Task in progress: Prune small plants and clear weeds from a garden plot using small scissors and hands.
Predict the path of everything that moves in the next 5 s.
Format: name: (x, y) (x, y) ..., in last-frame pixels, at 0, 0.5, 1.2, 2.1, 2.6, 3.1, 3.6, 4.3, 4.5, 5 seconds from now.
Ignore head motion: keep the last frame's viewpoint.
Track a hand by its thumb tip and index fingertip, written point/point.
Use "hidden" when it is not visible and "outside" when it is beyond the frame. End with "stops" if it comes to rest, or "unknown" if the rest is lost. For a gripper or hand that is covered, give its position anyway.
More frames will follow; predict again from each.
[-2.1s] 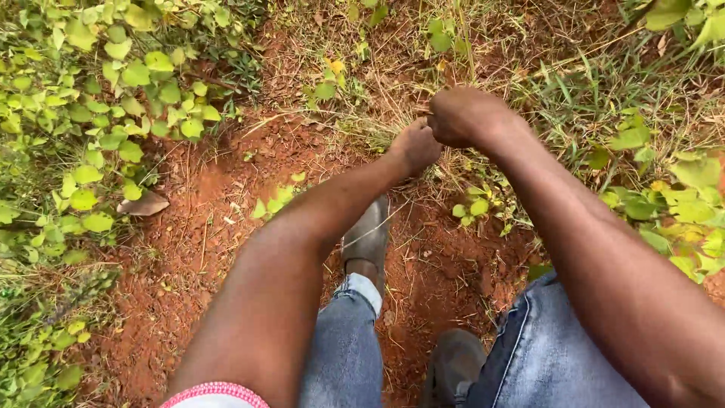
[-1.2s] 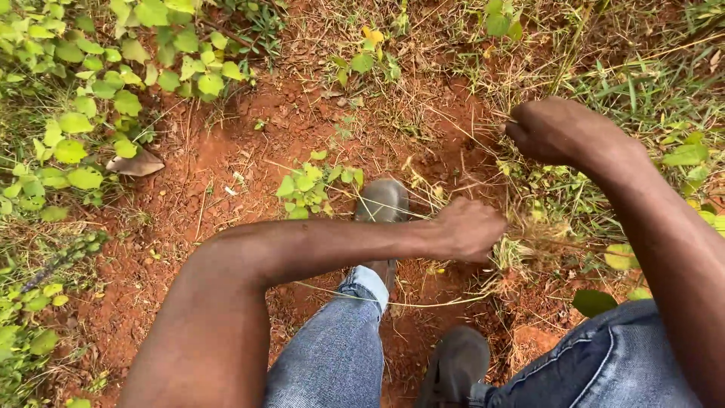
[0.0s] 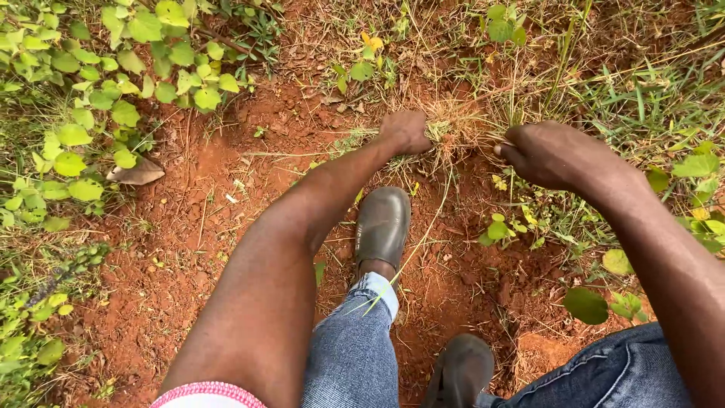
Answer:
small scissors with red and black handles: (500, 145) (481, 135) (469, 138) (471, 107) (482, 116) (476, 124) (458, 108) (469, 109) (466, 114) (441, 69)
bunch of pulled grass and weeds with roots: (442, 130) (429, 104) (404, 89) (445, 109) (419, 85) (418, 84) (438, 131) (402, 79) (399, 82) (406, 68)
left hand: (414, 141)/(414, 140) (396, 95)/(398, 97) (386, 100)/(375, 86) (414, 95)/(421, 89) (382, 83)/(386, 81) (386, 88)/(393, 98) (409, 128)/(413, 132) (368, 79)/(371, 76) (365, 81)/(370, 67) (365, 65)/(367, 51)
right hand: (499, 151)/(523, 166) (481, 144)/(497, 158) (467, 144)/(487, 160) (474, 113)/(487, 129) (480, 121)/(499, 140) (477, 130)/(493, 146) (459, 113)/(475, 126) (472, 115)/(487, 132) (468, 119)/(481, 136) (441, 75)/(458, 89)

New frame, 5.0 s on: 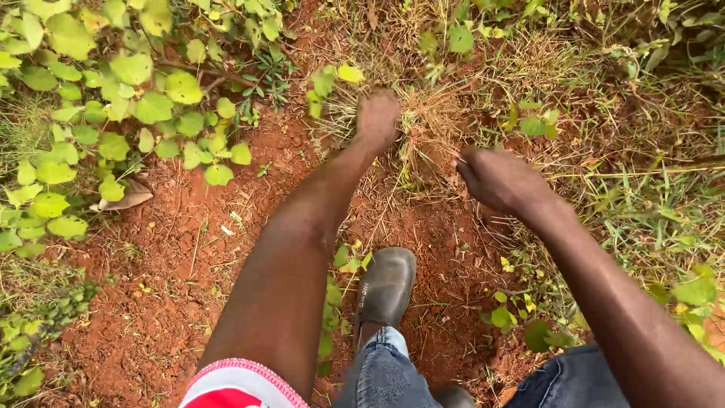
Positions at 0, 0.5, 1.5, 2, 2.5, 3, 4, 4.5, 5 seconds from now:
small scissors with red and black handles: (459, 158) hidden hidden hidden hidden hidden (487, 174) (481, 175) (480, 168)
bunch of pulled grass and weeds with roots: (417, 116) (400, 102) (424, 174) (430, 200) (427, 179) (434, 147) (402, 220) (432, 230) (432, 202)
left hand: (375, 109)/(378, 91) (369, 111)/(375, 86) (382, 168)/(400, 144) (395, 187)/(405, 182) (386, 168)/(404, 150) (395, 142)/(399, 136) (371, 202)/(375, 201) (417, 209)/(410, 199) (403, 202)/(401, 197)
right hand: (459, 166)/(473, 178) (475, 144)/(490, 157) (477, 168)/(497, 182) (502, 172)/(510, 178) (501, 177)/(518, 187) (484, 183)/(499, 188) (471, 185)/(492, 197) (466, 189)/(476, 166) (470, 196)/(490, 185)

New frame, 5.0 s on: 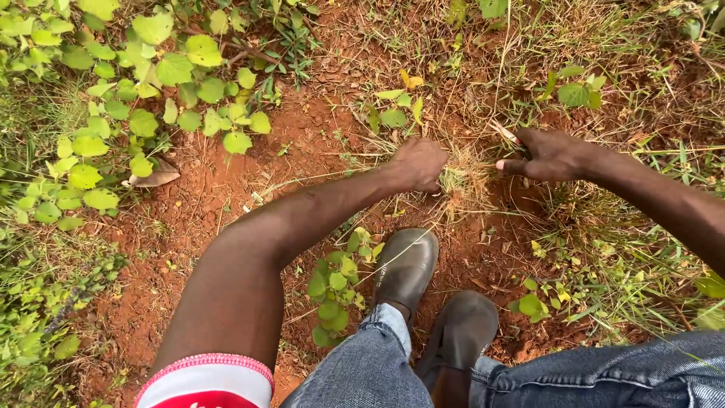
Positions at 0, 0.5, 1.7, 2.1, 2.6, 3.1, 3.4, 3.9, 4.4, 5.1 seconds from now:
small scissors with red and black handles: (510, 138) (508, 131) (509, 142) (528, 175) (543, 191) (448, 109) (458, 97) (463, 123) (455, 127) (455, 124)
bunch of pulled grass and weeds with roots: (457, 178) (448, 228) (382, 139) (405, 170) (416, 172) (417, 175) (377, 176) (421, 181) (412, 181) (421, 160)
left hand: (426, 178)/(424, 172) (413, 220)/(409, 218) (359, 128)/(369, 130) (380, 151)/(392, 145) (394, 147)/(407, 138) (402, 154)/(409, 145) (357, 163)/(366, 148) (396, 161)/(392, 159) (390, 162)/(384, 163) (407, 135)/(411, 115)
right hand: (498, 167)/(520, 158) (499, 147)/(511, 140) (514, 159)/(520, 164) (524, 182)/(519, 173) (529, 201)/(516, 183) (445, 133)/(444, 114) (470, 112)/(462, 96) (481, 120)/(464, 117) (484, 132)/(473, 125) (489, 129)/(476, 113)

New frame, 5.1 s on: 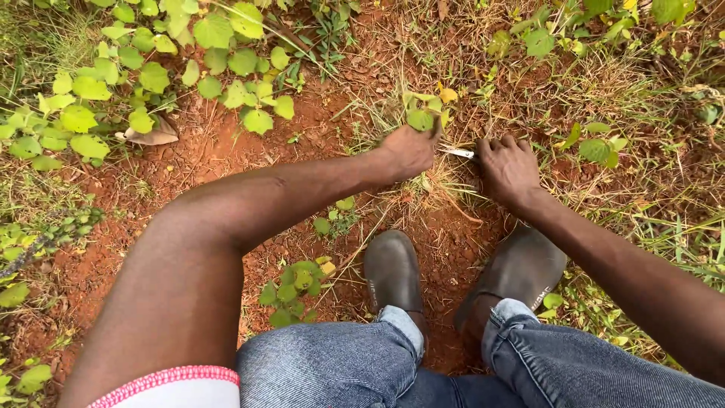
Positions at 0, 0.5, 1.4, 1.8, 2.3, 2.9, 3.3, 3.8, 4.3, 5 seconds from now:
small scissors with red and black handles: (468, 154) (471, 147) (442, 139) (440, 139) (442, 140) (448, 142) (446, 139) (449, 143) (494, 142) (470, 119)
bunch of pulled grass and weeds with roots: (428, 181) (417, 168) (422, 168) (422, 168) (425, 172) (434, 178) (423, 178) (433, 178) (428, 166) (425, 166)
left hand: (421, 154)/(428, 136) (400, 144)/(409, 125) (411, 143)/(409, 141) (418, 135)/(420, 125) (421, 138)/(420, 133) (430, 149)/(418, 154) (418, 152)/(409, 153) (419, 148)/(410, 158) (410, 133)/(418, 120) (414, 143)/(423, 139)
right hand: (500, 166)/(491, 148) (496, 149)/(491, 146) (461, 139)/(465, 147) (456, 138)/(464, 145) (458, 140)/(468, 150) (465, 138)/(473, 149) (462, 141)/(478, 152) (469, 145)/(479, 152) (511, 147)/(526, 152) (494, 127)/(499, 126)

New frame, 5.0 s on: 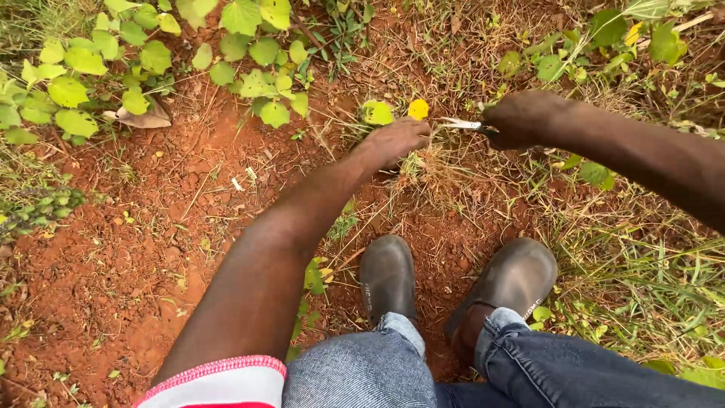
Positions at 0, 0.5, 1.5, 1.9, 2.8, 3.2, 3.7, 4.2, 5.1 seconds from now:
small scissors with red and black handles: (473, 126) (467, 119) hidden hidden hidden (499, 125) (499, 133) (513, 141) (509, 134)
bunch of pulled grass and weeds with roots: (424, 169) (428, 176) (442, 165) (472, 162) (481, 160) (425, 196) (428, 159) (439, 154) (450, 211)
left hand: (415, 145)/(424, 142) (399, 168)/(418, 154) (430, 132)/(422, 144) (434, 162)/(462, 139) (446, 169)/(460, 148) (394, 167)/(429, 160) (428, 130)/(430, 127) (423, 128)/(425, 130) (422, 187)/(425, 185)
right hand: (497, 135)/(501, 135) (477, 135)/(489, 137) (494, 163)/(506, 165) (519, 164)/(525, 168) (526, 155)/(519, 149) (513, 143)/(512, 137) (514, 146)/(518, 146) (513, 150)/(518, 149) (522, 154)/(523, 151)

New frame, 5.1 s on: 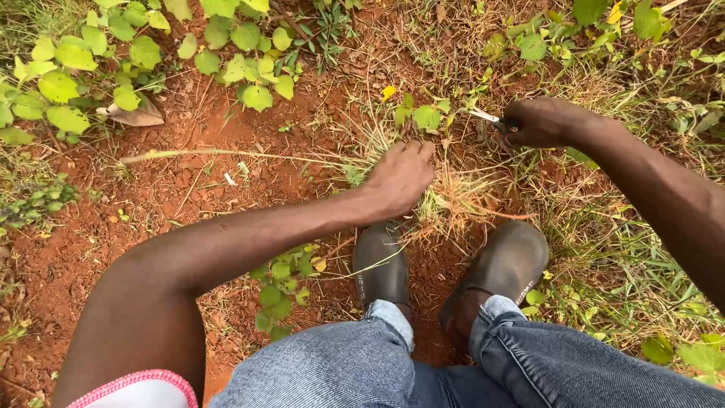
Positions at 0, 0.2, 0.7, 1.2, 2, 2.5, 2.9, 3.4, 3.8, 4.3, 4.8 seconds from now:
small scissors with red and black handles: (495, 120) (498, 128) (490, 118) (458, 124) (438, 134) (438, 131) (438, 130) (438, 128) (435, 132) (470, 121) (456, 126)
bunch of pulled grass and weeds with roots: (438, 197) (426, 186) (421, 161) (392, 148) (410, 161) (414, 166) (414, 166) (412, 167) (408, 166) (406, 197) (411, 164)
left hand: (409, 174)/(413, 172) (398, 158)/(401, 154) (394, 133)/(401, 121) (375, 118)/(370, 112) (401, 126)/(402, 118) (404, 133)/(404, 127) (407, 133)/(408, 125) (408, 132)/(411, 121) (403, 129)/(408, 117) (393, 168)/(399, 158) (403, 132)/(421, 107)
right hand: (508, 139)/(510, 137) (509, 145)/(510, 146) (504, 140)/(502, 115) (474, 141)/(476, 126) (445, 135)/(465, 134) (452, 135)/(469, 141) (458, 133)/(471, 137) (457, 133)/(466, 133) (451, 141)/(462, 139) (484, 139)/(494, 123) (476, 130)/(485, 128)

